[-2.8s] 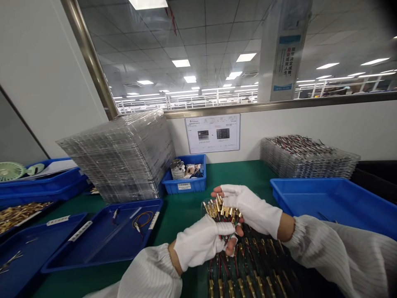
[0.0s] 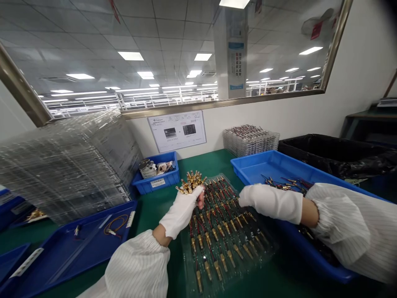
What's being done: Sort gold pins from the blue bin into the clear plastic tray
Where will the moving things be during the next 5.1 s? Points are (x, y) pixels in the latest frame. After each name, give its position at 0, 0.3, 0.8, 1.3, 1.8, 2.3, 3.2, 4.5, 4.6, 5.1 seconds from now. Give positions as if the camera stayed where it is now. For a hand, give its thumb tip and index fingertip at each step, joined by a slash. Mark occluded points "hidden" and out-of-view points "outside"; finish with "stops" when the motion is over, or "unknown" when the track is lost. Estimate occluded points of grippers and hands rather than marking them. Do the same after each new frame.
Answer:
bunch of gold pins with wires: (192, 183) (201, 187) (204, 192) (207, 194) (205, 190) (182, 178) (188, 180) (204, 192) stops
left hand: (205, 186)/(202, 197) (214, 190)/(216, 191) (215, 196)/(213, 198) (217, 199)/(220, 195) (217, 196)/(214, 197) (196, 179)/(197, 186) (200, 181)/(202, 188) (216, 196)/(216, 202) (215, 195)/(214, 200) (214, 194)/(211, 201)
right hand: (244, 202)/(241, 200) (217, 193)/(210, 174) (214, 191)/(211, 187) (213, 197)/(215, 194) (215, 192)/(216, 190) (208, 230)/(206, 231) (254, 207)/(250, 214) (216, 194)/(210, 188) (216, 199)/(210, 185) (214, 196)/(211, 181)

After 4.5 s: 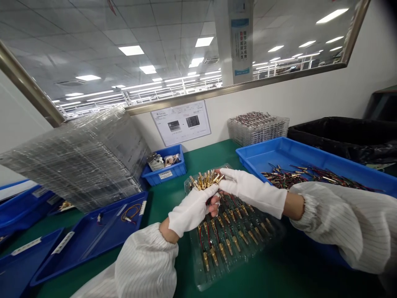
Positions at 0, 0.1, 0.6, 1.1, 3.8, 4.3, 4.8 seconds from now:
bunch of gold pins with wires: (207, 181) (207, 181) (208, 182) (209, 183) (205, 183) (194, 175) (159, 161)
left hand: (218, 185)/(219, 191) (218, 184)/(218, 189) (217, 183)/(215, 190) (219, 187)/(215, 191) (218, 184)/(219, 191) (209, 175)/(210, 182) (178, 156)/(181, 162)
right hand: (219, 184)/(213, 178) (218, 188)/(213, 174) (217, 185)/(214, 170) (218, 184)/(215, 179) (238, 171)/(234, 169) (273, 222)/(261, 232) (265, 214)/(257, 217)

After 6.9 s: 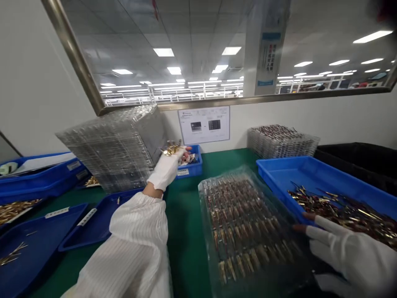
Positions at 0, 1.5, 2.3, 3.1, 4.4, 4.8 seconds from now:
bunch of gold pins with wires: (172, 150) (207, 169) (209, 171) (209, 174) (224, 193) (199, 176)
left hand: (184, 149)/(189, 151) (216, 177)/(217, 176) (221, 176)/(220, 177) (220, 175)/(222, 178) (218, 194)/(229, 191) (197, 180)/(199, 175)
right hand: (316, 268)/(299, 244) (213, 170)/(207, 161) (215, 171)/(210, 167) (217, 170)/(216, 170) (220, 177)/(216, 179) (224, 178)/(222, 179)

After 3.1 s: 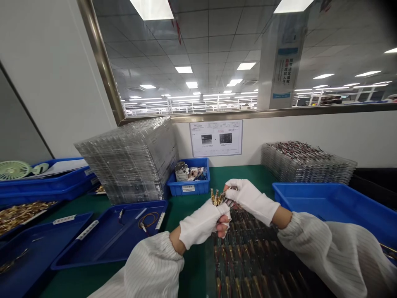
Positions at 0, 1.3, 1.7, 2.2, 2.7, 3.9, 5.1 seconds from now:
bunch of gold pins with wires: (217, 199) (234, 227) (207, 196) (206, 189) (218, 193) (221, 201) hidden
left hand: (230, 203)/(232, 206) (226, 227)/(240, 225) (203, 201)/(206, 195) (218, 191)/(215, 197) (224, 198)/(226, 206) (227, 203)/(231, 214) (240, 226)/(242, 242)
right hand: (226, 194)/(225, 194) (230, 200)/(224, 202) (234, 203)/(232, 203) (237, 206)/(234, 205) (221, 194)/(215, 188) (247, 205)/(241, 200) (249, 188)/(245, 189)

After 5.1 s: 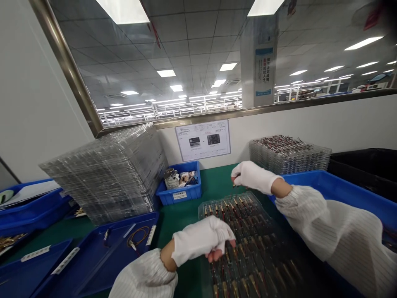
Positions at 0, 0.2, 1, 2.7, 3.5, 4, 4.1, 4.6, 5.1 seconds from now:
handful of gold pins with wires: hidden hidden hidden hidden hidden (393, 246) (392, 235) (389, 225) outside
left hand: (232, 229)/(235, 245) (235, 237)/(237, 253) (229, 246)/(233, 259) outside (376, 240)/(370, 215) outside/(391, 224) outside/(395, 231) (376, 220)/(371, 207) outside
right hand: (238, 188)/(235, 189) (254, 194)/(251, 196) (232, 204)/(233, 204) outside outside/(392, 210) outside/(372, 207) outside/(363, 206) outside/(388, 211) outside

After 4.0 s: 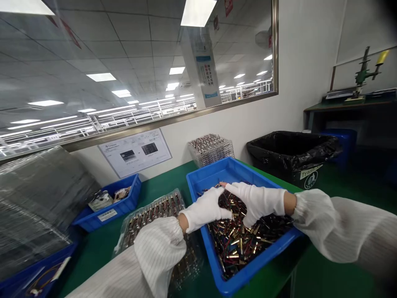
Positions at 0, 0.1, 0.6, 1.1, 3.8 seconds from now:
handful of gold pins with wires: (228, 203) (230, 196) (227, 191) (231, 195) (221, 168)
left hand: (234, 215)/(232, 190) (230, 200)/(234, 193) (222, 190)/(225, 182) (225, 207)/(231, 199) (221, 158)/(222, 158)
right hand: (247, 225)/(223, 183) (237, 210)/(221, 183) (243, 194)/(228, 183) (237, 199)/(233, 197) unknown

